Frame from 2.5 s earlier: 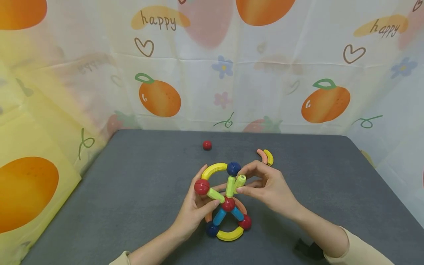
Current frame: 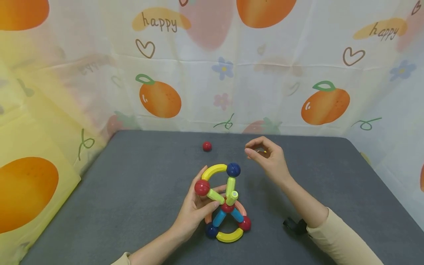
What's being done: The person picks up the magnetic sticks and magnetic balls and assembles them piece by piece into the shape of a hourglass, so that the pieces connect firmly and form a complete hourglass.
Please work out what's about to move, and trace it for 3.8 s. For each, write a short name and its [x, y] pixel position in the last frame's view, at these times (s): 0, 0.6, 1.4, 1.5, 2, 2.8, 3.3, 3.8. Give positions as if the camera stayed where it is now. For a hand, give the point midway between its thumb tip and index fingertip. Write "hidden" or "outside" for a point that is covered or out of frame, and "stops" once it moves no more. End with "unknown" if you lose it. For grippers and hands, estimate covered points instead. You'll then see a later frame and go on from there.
red magnetic ball: [207, 146] [207, 146] [206, 147] [206, 148] [212, 149] [229, 129] [239, 133] [242, 154]
right hand: [243, 149] [213, 138] [199, 147] [199, 148] [205, 149] [223, 129] [233, 134] [238, 155]

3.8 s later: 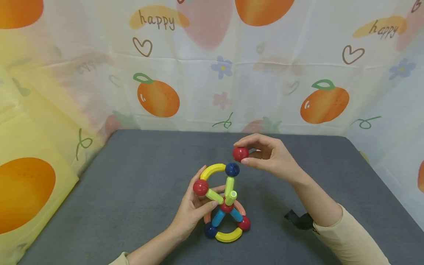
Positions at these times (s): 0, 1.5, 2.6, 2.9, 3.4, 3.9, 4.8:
red magnetic ball: [240, 154] [239, 194] stops
yellow curved magnetic stick: [269, 158] [269, 158] [269, 158] [269, 158] [269, 158] [269, 156] [280, 155]
right hand: [237, 155] [228, 197] [242, 188] [259, 155] [265, 149] [263, 155] [271, 153]

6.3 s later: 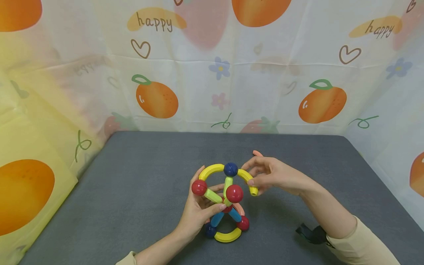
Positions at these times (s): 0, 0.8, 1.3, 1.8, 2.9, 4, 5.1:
red magnetic ball: [234, 194] [234, 193] [234, 193] [233, 193] [233, 194] [233, 197] [241, 189]
yellow curved magnetic stick: [249, 180] [248, 180] [247, 181] [245, 182] [246, 183] [243, 183] [237, 170]
left hand: [210, 182] [211, 183] [210, 183] [211, 183] [210, 183] [210, 183] [218, 198]
right hand: [242, 175] [246, 181] [245, 188] [242, 189] [234, 192] [231, 196] [237, 189]

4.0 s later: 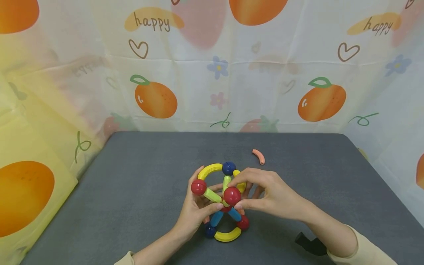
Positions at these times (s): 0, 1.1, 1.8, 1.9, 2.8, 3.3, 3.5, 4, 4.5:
light green straight magnetic stick: [226, 203] [231, 196] [233, 192] stops
red magnetic ball: [232, 196] [240, 188] [242, 183] stops
yellow curved magnetic stick: [241, 183] [235, 169] stops
left hand: [209, 183] [217, 198] [219, 196] [219, 196] [220, 194] [219, 192] [218, 191] [213, 186] [212, 186]
right hand: [229, 196] [236, 188] [238, 183] [239, 182] [255, 144] [256, 151] [255, 153] [255, 154] [255, 158]

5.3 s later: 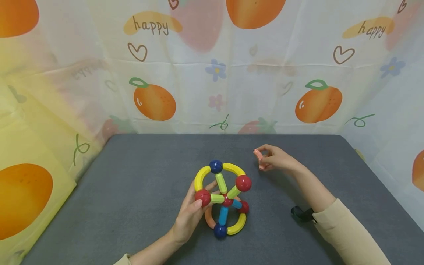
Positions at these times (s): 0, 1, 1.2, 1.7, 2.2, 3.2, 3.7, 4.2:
red magnetic ball: [243, 183] [246, 182] [246, 182] [247, 181] [247, 177] stops
pink curved magnetic stick: [260, 158] [263, 206] [255, 212] [252, 206] [252, 201] [250, 198] stops
left hand: [202, 184] [201, 185] [201, 185] [202, 187] [202, 185] [211, 188] stops
right hand: [253, 157] [258, 203] [250, 208] [245, 202] [244, 197] [239, 195] stops

